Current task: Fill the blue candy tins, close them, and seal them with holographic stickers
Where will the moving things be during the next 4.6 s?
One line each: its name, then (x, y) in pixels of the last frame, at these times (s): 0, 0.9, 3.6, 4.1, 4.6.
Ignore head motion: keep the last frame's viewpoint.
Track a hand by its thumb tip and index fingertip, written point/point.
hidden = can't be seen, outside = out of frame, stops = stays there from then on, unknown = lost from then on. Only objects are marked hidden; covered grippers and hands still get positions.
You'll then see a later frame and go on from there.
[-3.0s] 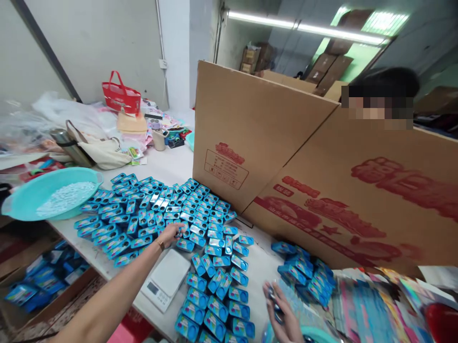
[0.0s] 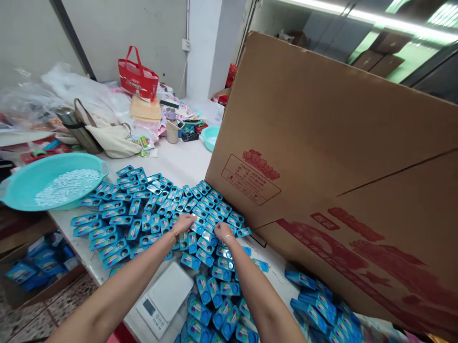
left hand: (198, 218)/(196, 223) (198, 210)/(200, 212) outside outside outside
right hand: (212, 227)/(214, 228) (213, 232)/(218, 230) outside outside outside

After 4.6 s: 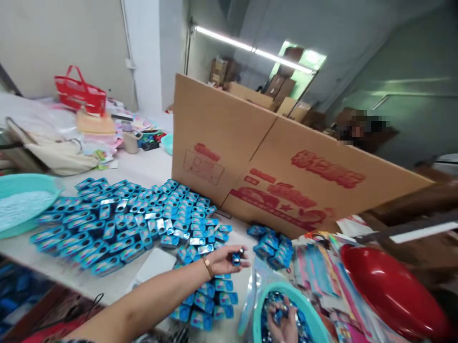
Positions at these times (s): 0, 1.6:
handful of small blue and silver candy tins: (280, 314) (201, 212)
left hand: (239, 249)/(243, 249) (176, 204)/(170, 205)
right hand: (281, 293)/(274, 285) (196, 207)/(198, 210)

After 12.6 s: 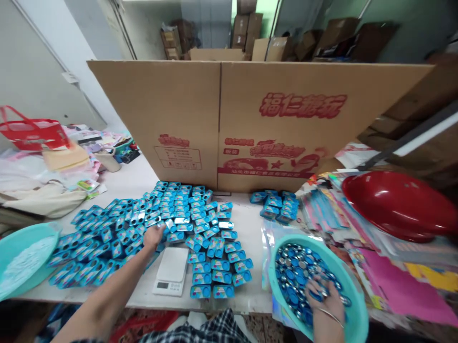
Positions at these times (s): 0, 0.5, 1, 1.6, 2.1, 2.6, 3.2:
handful of small blue and silver candy tins: (320, 285) (241, 250) (206, 241) (158, 234) (151, 235) (168, 215) (184, 195)
right hand: (322, 273)/(323, 276) (249, 239)/(246, 236) (220, 221)/(218, 218) (195, 213)/(197, 214) (203, 196)/(206, 197) stops

